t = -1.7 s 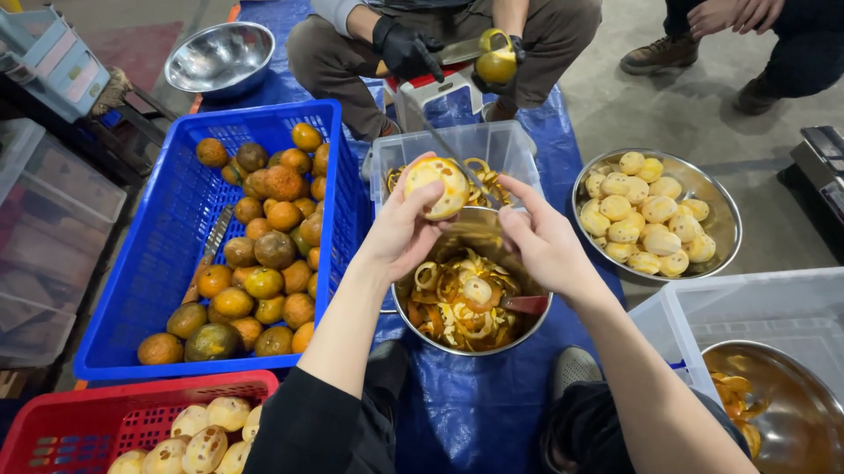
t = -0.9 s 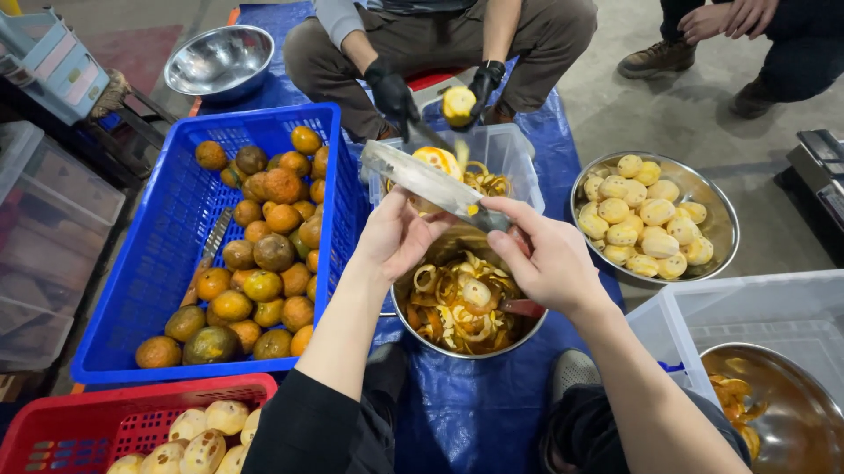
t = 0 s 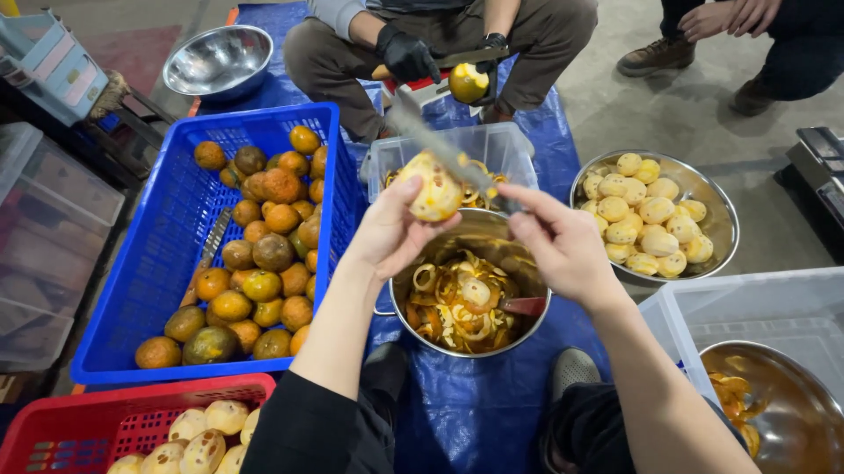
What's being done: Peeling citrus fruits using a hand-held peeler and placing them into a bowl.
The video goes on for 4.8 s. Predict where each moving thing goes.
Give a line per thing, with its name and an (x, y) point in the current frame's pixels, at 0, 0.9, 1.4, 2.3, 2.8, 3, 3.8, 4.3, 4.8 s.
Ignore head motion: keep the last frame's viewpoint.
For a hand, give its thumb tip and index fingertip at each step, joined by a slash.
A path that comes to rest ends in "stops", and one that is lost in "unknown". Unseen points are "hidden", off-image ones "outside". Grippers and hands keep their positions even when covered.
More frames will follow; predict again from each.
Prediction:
red-handled knife: (468, 171) (484, 166) (460, 212) (460, 203) (456, 211) (460, 210) (483, 163) (467, 192) (455, 209)
left hand: (421, 176)/(438, 160) (437, 190)/(434, 164) (460, 212)/(435, 171) (465, 229)/(440, 162) (471, 230)/(440, 164) (471, 236)/(447, 163) (458, 207)/(445, 162) (417, 167)/(442, 174) (411, 169)/(421, 165)
right hand: (517, 219)/(498, 191) (525, 216)/(506, 188) (492, 240)/(484, 214) (499, 233)/(486, 205) (489, 239)/(479, 210) (496, 238)/(486, 209) (516, 202)/(504, 171) (492, 233)/(486, 200) (483, 244)/(475, 210)

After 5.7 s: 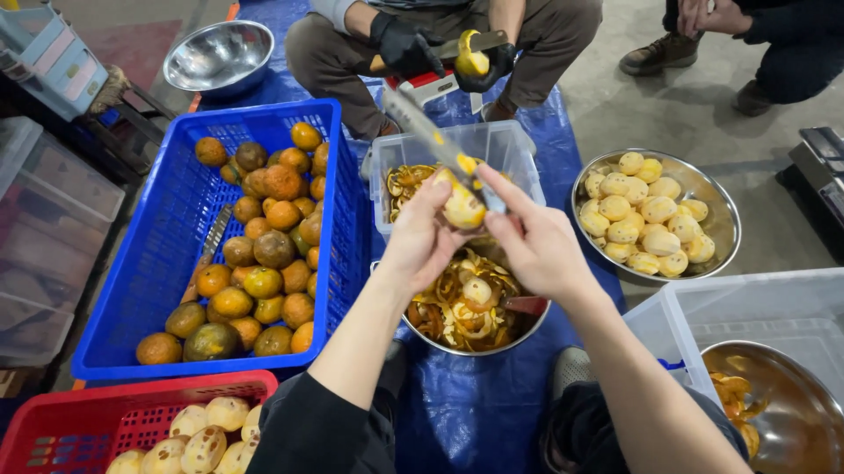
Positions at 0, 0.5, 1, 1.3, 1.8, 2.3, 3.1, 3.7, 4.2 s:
red-handled knife: (464, 169) (456, 204) (449, 197) (456, 189) (498, 169) (475, 184) (472, 185) (467, 191) (458, 206)
pale peeled citrus fruit: (460, 200) (438, 182) (439, 185) (447, 193) (434, 185) (421, 186) (186, 395) (384, 215) (436, 185)
left hand: (449, 182)/(463, 167) (399, 165)/(425, 167) (408, 170)/(437, 168) (426, 165)/(448, 161) (399, 157)/(444, 171) (383, 160)/(439, 177) (173, 365)/(195, 360) (358, 182)/(393, 195) (407, 159)/(434, 169)
right hand: (493, 219)/(483, 169) (487, 246)/(482, 201) (475, 235)/(472, 183) (485, 230)/(476, 179) (516, 203)/(500, 169) (501, 221)/(488, 183) (501, 217)/(483, 194) (494, 222)/(486, 196) (488, 242)/(477, 212)

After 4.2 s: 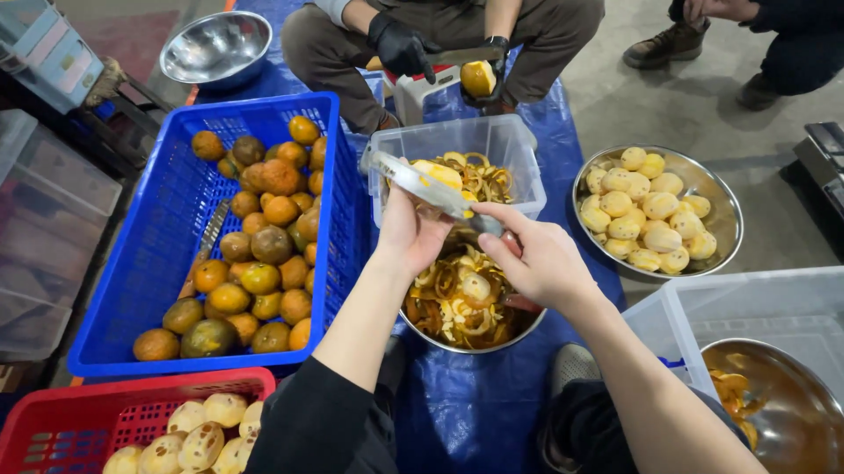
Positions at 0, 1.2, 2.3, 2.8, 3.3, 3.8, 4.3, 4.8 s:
red-handled knife: (455, 204) (461, 205) (447, 204) (496, 167) (452, 201) (448, 196) (452, 202) (454, 184)
left hand: (404, 156)/(432, 165) (412, 163)/(435, 160) (396, 155)/(430, 160) (413, 155)/(452, 170) (389, 159)/(431, 164) (401, 164)/(446, 165) (400, 152)/(435, 156) (426, 162)/(444, 164)
right hand: (485, 241)/(475, 210) (492, 241)/(486, 197) (473, 238)/(466, 187) (511, 199)/(505, 158) (485, 241)/(473, 193) (468, 234)/(464, 182) (484, 244)/(474, 191) (480, 225)/(471, 178)

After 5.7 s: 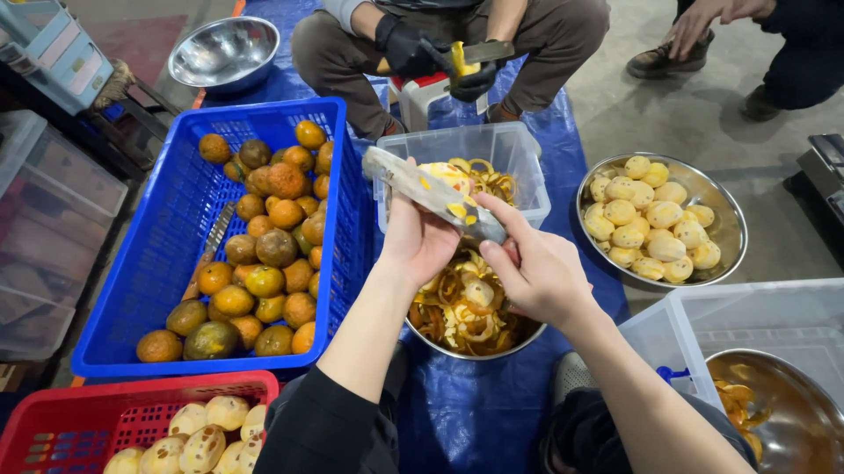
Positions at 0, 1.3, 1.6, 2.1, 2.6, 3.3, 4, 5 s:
red-handled knife: (458, 209) (463, 197) (458, 200) (494, 173) (470, 166) (515, 166) (507, 188) (510, 188)
pale peeled citrus fruit: (440, 184) (443, 189) (448, 188) (441, 187) (465, 206) (363, 189) hidden hidden
orange citrus fruit with rind: (305, 338) (305, 338) (305, 338) (305, 338) (305, 338) (305, 338) (305, 338) (307, 258)
left hand: (411, 155)/(451, 169) (408, 158)/(448, 163) (412, 162)/(452, 164) (407, 154)/(449, 174) (449, 171)/(480, 179) (316, 146)/(372, 169) (241, 361)/(232, 380) (325, 269)/(302, 239)
right hand: (487, 248)/(481, 196) (497, 241)/(490, 189) (493, 242)/(484, 188) (521, 221)/(509, 175) (503, 224)/(493, 171) (535, 205)/(528, 176) (523, 212)/(518, 185) (523, 208)/(522, 185)

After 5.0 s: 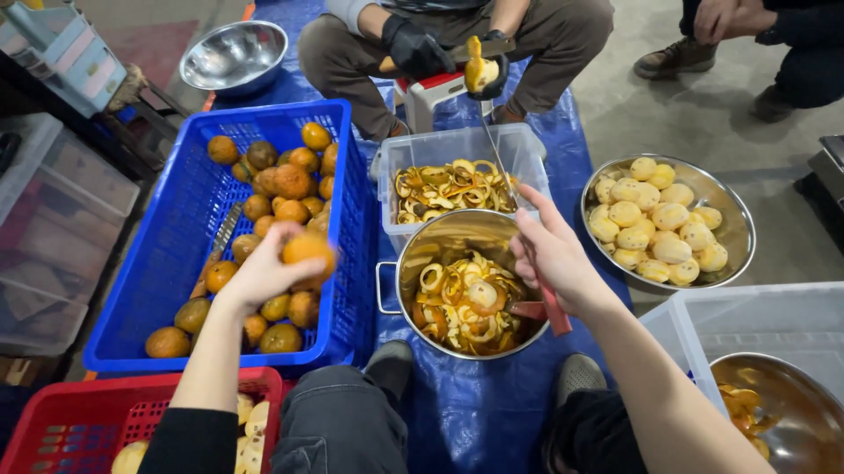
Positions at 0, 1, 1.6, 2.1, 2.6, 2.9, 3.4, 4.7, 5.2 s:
red-handled knife: (509, 188) (462, 224) (463, 215) (471, 208) (475, 194) (484, 183) (504, 198) (462, 200) (467, 192)
orange citrus fruit with rind: (307, 257) (435, 196) (436, 194) (431, 192) (461, 216) (445, 212) (442, 209) (448, 176) (441, 163)
left hand: (327, 268)/(304, 238) (399, 162)/(441, 182) (394, 163)/(438, 175) (401, 159)/(432, 169) (448, 170)/(474, 192) (435, 166)/(460, 196) (425, 168)/(455, 196) (400, 161)/(448, 168) (401, 146)/(441, 153)
right hand: (521, 209)/(521, 186) (486, 262)/(488, 235) (491, 247)/(496, 211) (497, 238)/(500, 197) (508, 220)/(485, 188) (514, 205)/(496, 184) (527, 204)/(514, 197) (485, 230)/(479, 201) (493, 224)/(490, 193)

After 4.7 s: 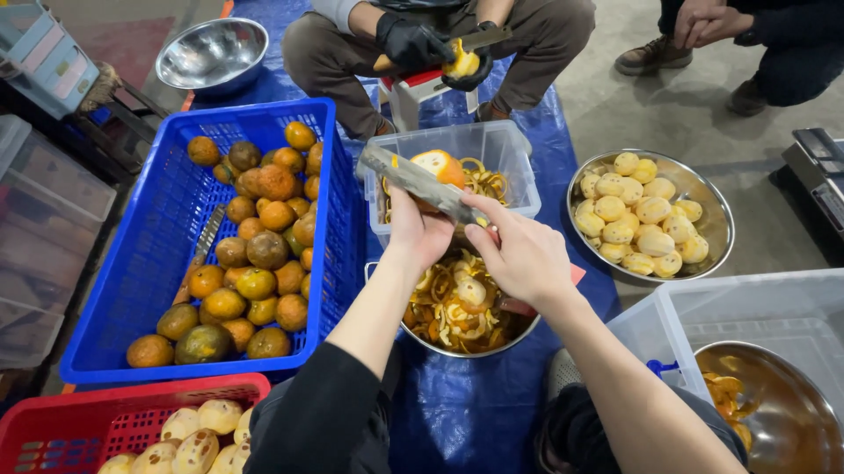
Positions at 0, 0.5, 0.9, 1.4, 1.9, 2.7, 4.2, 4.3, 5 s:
red-handled knife: (448, 200) (454, 192) (450, 183) (453, 184) (457, 178) (461, 181) stops
orange citrus fruit with rind: (434, 176) (428, 165) (428, 167) (420, 174) (415, 168) (415, 170) (401, 158) (406, 161) (395, 153)
left hand: (386, 162)/(434, 168) (386, 146)/(427, 153) (391, 146)/(428, 151) (388, 147)/(429, 159) (391, 150)/(429, 159) (390, 152)/(425, 158) (384, 139)/(411, 151) (392, 146)/(417, 159) (379, 145)/(403, 149)
right hand: (473, 229)/(466, 200) (480, 223)/(476, 192) (481, 219)/(476, 186) (485, 221)/(476, 188) (490, 219)/(478, 191) (498, 222)/(485, 194) stops

